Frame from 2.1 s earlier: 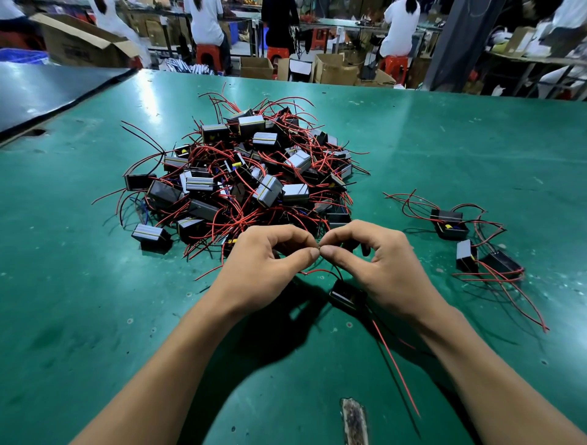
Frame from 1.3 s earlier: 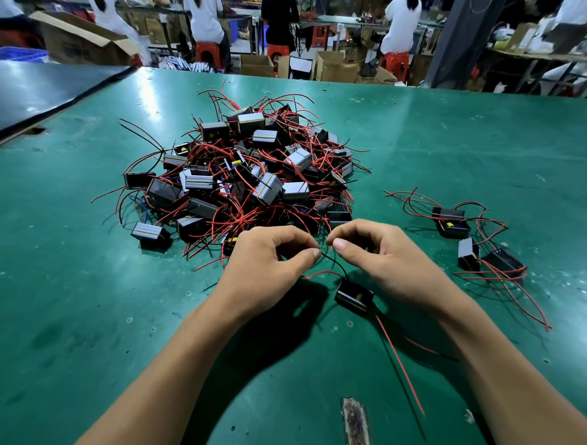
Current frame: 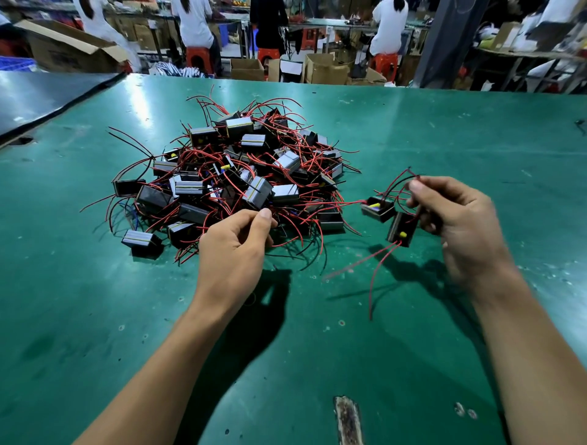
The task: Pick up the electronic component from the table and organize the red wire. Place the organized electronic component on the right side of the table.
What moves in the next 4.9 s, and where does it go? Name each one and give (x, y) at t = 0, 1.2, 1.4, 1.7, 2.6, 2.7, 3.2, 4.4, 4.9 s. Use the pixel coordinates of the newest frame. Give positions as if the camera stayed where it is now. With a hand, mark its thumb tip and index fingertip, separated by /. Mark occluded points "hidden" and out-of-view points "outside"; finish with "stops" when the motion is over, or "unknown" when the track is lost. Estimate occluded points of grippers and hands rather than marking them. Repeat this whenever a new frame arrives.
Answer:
black module with red wires: (402, 229) (477, 257) stops
black module with red wires: (377, 209) (438, 224) (446, 226) stops
black module with red wires: hidden hidden hidden hidden (310, 186) (322, 199) (329, 255) (351, 265) (349, 264)
black module with red wires: (257, 192) (257, 192) (257, 192) (257, 192) (232, 190) (227, 201) (237, 206) (315, 277) (306, 288)
left hand: (266, 210)/(279, 229) (282, 239)/(284, 246) (282, 239)/(283, 244) (277, 236)/(276, 242) (255, 233)/(263, 233) (250, 236)/(260, 234) (281, 217)/(292, 228) (310, 290)/(312, 278) (329, 305)/(280, 286)
right hand: (414, 184)/(412, 187) (404, 219)/(426, 202) (351, 223)/(353, 209) (289, 211)/(288, 197) (303, 202)/(304, 175) (322, 207)/(319, 185) (331, 269)/(325, 248) (349, 267)/(348, 253) (360, 259)/(351, 254)

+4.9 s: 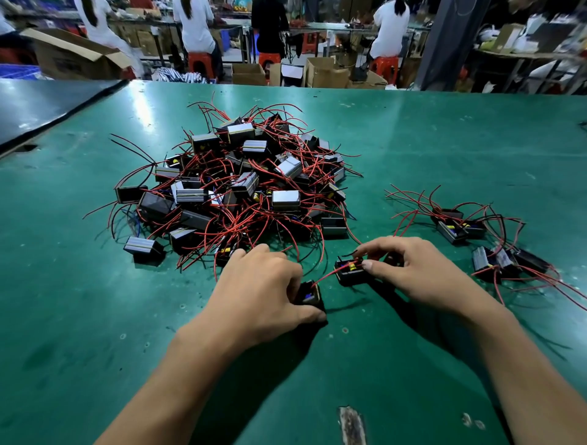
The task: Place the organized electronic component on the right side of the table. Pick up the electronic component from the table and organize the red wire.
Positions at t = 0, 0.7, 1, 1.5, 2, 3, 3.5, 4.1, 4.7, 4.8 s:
black module with red wires: (352, 271) (345, 275) (334, 277) (338, 278) (333, 279) (373, 270) (373, 267) (380, 265) (368, 281) (368, 282)
black module with red wires: (309, 296) (282, 290) hidden hidden hidden (292, 282) (288, 277) hidden hidden hidden
left hand: (332, 313)/(283, 294) (309, 303)/(301, 280) (345, 276)/(334, 254) (317, 252)/(318, 260) (318, 248)/(310, 235) (307, 289)/(310, 278) (305, 279)/(304, 274) (303, 269)/(309, 266) (311, 266)/(307, 265) (315, 262)/(307, 260)
right hand: (363, 265)/(354, 261) (369, 252)/(354, 250) (355, 261)/(342, 257) (358, 264)/(349, 259) (356, 261)/(355, 245) (364, 245)/(365, 246) (346, 271)/(355, 270) (349, 267)/(359, 266) stops

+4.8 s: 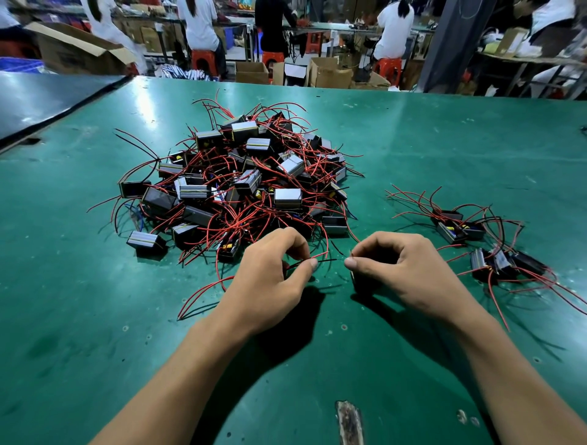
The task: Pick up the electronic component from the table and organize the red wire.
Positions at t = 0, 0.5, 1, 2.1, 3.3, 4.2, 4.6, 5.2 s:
black module with red wires: (367, 280) (360, 279) (358, 279) (362, 280) (351, 282) stops
left hand: (315, 260)/(308, 258) (315, 255)/(320, 244) (317, 257)/(321, 250) (307, 244)/(305, 243) (319, 258)/(331, 249) (326, 257)/(325, 255) stops
right hand: (347, 263)/(355, 264) (331, 266)/(341, 268) (334, 253)/(333, 256) (341, 254)/(340, 261) (330, 261)/(334, 259) (330, 257)/(334, 256) (334, 251)/(338, 259) (333, 252)/(338, 262)

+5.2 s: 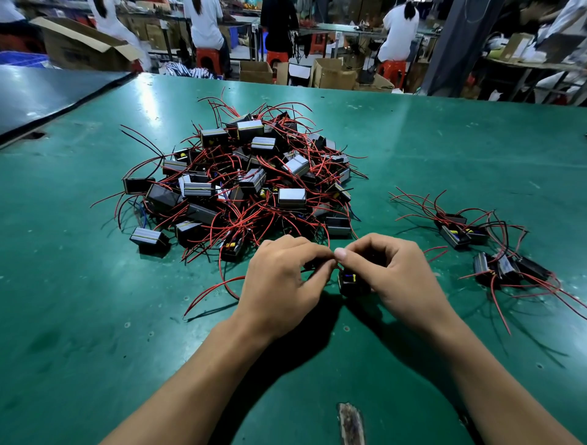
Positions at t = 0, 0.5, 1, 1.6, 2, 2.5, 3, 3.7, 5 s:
left hand: (331, 261)/(332, 257) (327, 260)/(328, 256) (332, 262)/(332, 256) (328, 260)/(330, 257) (328, 260)/(327, 256) (328, 260)/(332, 259) (328, 262)/(328, 256) (307, 255)/(305, 258) (308, 240)/(321, 232)
right hand: (337, 253)/(342, 263) (340, 262)/(334, 256) (335, 257)/(336, 258) (337, 258)/(340, 261) (335, 262)/(335, 250) (336, 252)/(337, 267) (338, 261)/(340, 255) (352, 249)/(341, 243) (336, 255)/(331, 252)

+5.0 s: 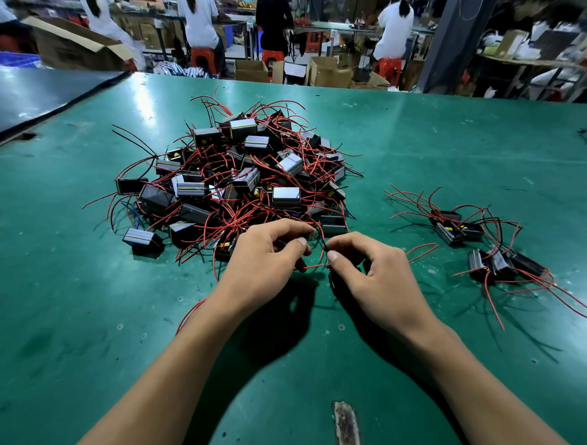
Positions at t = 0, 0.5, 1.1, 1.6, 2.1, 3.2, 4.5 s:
left hand: (301, 239)/(314, 230) (305, 234)/(313, 232) (314, 241)/(319, 241) (318, 244)/(322, 245) stops
right hand: (329, 253)/(325, 250) (328, 254)/(324, 252) (328, 255)/(321, 251) (331, 243)/(325, 239) (326, 239)/(339, 249) (326, 245)/(326, 252) (330, 245)/(329, 241)

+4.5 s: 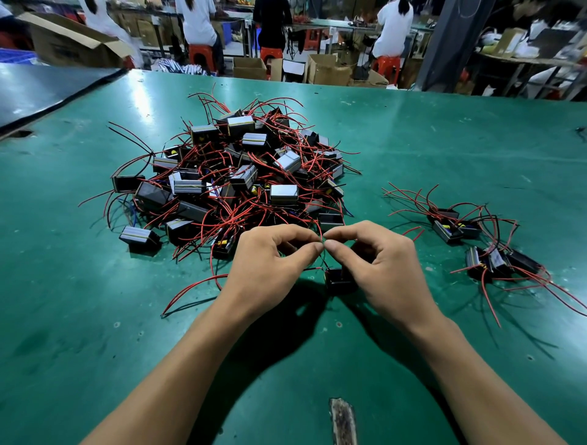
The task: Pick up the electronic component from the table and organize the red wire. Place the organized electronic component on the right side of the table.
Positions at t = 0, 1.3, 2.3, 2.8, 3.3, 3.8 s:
black module with red wires: (340, 280) (399, 242) (439, 251) (459, 255) stops
black module with shiny top and red wires: (283, 194) (283, 194) (283, 194) (283, 194) (282, 192) (316, 170)
left hand: (319, 244)/(322, 245) (303, 251)/(304, 256) (303, 256)/(304, 256) (298, 254)/(302, 253) (296, 252)/(299, 253) (294, 247)/(297, 248)
right hand: (329, 242)/(328, 239) (431, 196)/(433, 207) (391, 227)/(391, 213) (394, 222)/(405, 204) (291, 195)/(284, 178) (317, 173)/(327, 146)

